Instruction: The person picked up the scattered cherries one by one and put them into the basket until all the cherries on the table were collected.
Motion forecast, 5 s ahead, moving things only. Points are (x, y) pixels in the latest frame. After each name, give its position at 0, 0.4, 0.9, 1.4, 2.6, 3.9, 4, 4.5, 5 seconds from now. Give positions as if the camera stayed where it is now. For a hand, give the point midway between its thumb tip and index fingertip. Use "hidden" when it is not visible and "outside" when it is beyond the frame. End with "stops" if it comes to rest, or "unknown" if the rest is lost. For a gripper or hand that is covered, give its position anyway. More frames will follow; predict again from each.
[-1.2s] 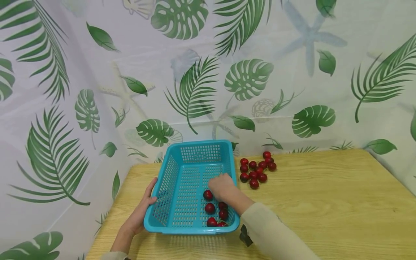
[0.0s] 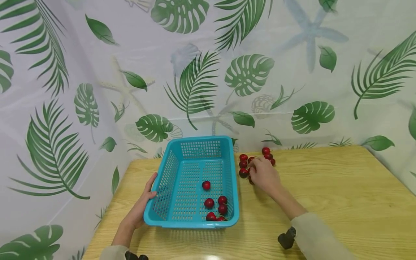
bright red cherry: (259, 166) (259, 166) (259, 166) (259, 166) (260, 168) (233, 164) (228, 166) (208, 182) (197, 199)
right hand: (254, 165) (269, 167) (268, 166) (267, 167) (270, 169) (248, 164) (244, 165) (225, 178) (213, 193)

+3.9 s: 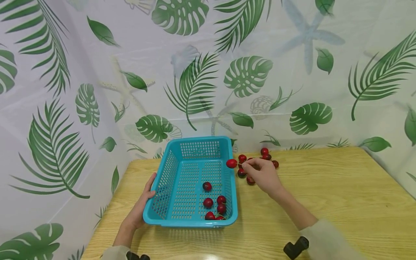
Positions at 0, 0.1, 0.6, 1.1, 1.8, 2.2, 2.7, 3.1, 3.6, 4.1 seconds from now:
bright red cherry: (231, 164) (227, 165) (207, 182) (196, 199) (197, 211) (200, 217) stops
right hand: (247, 164) (242, 165) (224, 178) (212, 193) (209, 202) (213, 205) (217, 207) (217, 206) (215, 207) (210, 201)

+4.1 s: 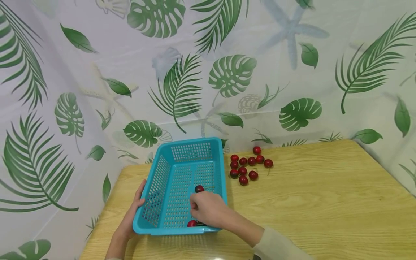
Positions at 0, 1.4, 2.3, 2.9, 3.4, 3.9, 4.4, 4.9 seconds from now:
red cherry: (268, 164) (268, 164) (268, 164) (269, 163) (267, 164) (264, 163) (255, 157) (236, 156)
right hand: (201, 205) (244, 173) (268, 174) (271, 171) (273, 172) (272, 168) (266, 162) (249, 162)

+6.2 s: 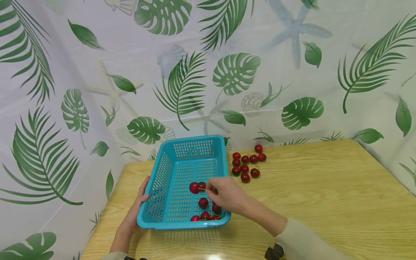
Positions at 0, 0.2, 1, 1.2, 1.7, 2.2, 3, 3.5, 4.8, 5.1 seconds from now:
red cherry: (194, 188) (192, 194) (200, 206) stops
right hand: (215, 188) (212, 191) (214, 199) (214, 201) (215, 199) (215, 199) (205, 189) (219, 170) (254, 178) (254, 182)

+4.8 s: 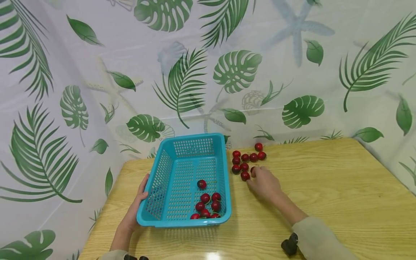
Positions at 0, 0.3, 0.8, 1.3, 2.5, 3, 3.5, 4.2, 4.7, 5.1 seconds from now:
red cherry: (254, 170) (254, 170) (254, 170) (255, 171) (261, 174) (260, 169) (263, 164) (238, 154) (215, 160) (202, 173)
right hand: (254, 177) (254, 180) (254, 180) (259, 178) (267, 168) (270, 171) (273, 170) (252, 159) (231, 164) (219, 172)

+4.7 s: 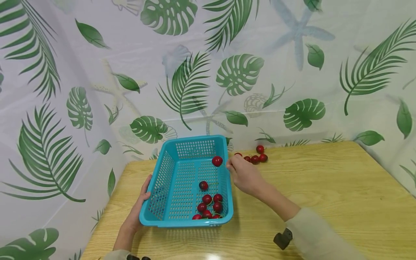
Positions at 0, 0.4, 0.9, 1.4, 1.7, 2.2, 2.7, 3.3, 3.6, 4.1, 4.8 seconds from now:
red cherry: (217, 161) (204, 173) (204, 174) (207, 173) (209, 177) (212, 184) (215, 192) stops
right hand: (233, 165) (221, 174) (220, 175) (222, 177) (222, 178) (222, 178) (222, 177) (220, 172) stops

